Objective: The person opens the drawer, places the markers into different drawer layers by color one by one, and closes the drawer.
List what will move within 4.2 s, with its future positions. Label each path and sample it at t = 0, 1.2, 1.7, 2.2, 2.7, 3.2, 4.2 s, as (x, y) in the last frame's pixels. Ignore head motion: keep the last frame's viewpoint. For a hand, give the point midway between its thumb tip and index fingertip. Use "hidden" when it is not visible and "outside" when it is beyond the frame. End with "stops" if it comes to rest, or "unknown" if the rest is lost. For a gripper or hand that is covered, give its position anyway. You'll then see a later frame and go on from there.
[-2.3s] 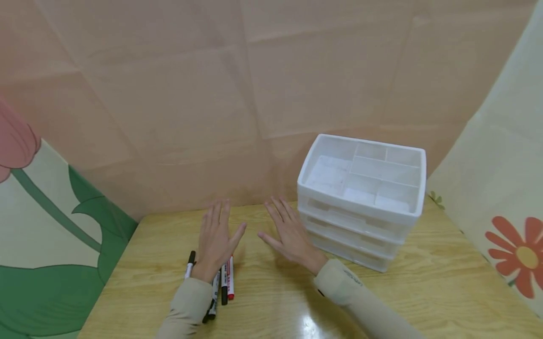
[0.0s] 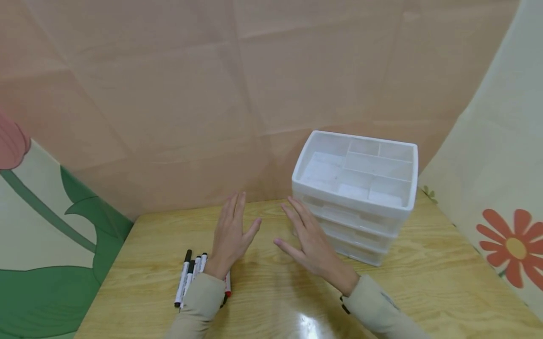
left hand: (262, 205) (272, 201) (280, 205) (288, 207) (291, 208) (295, 210) (301, 211)
right hand: (289, 222) (320, 210) (338, 203) (355, 195) (368, 192) (381, 190) (400, 186)

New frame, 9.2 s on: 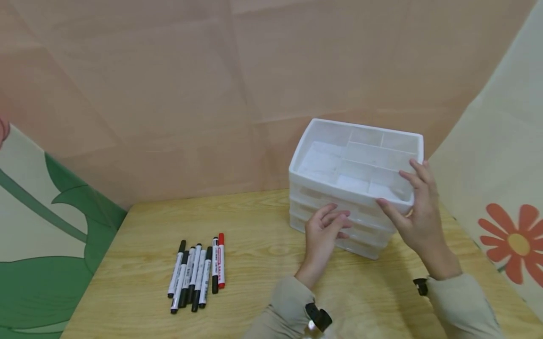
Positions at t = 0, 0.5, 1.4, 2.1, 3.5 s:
translucent white plastic top drawer: (344, 202) (344, 203) (344, 204) (343, 208) (341, 213)

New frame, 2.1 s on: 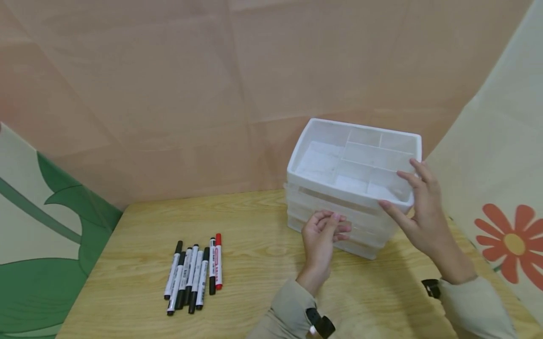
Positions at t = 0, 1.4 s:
right hand: (402, 189) (409, 179)

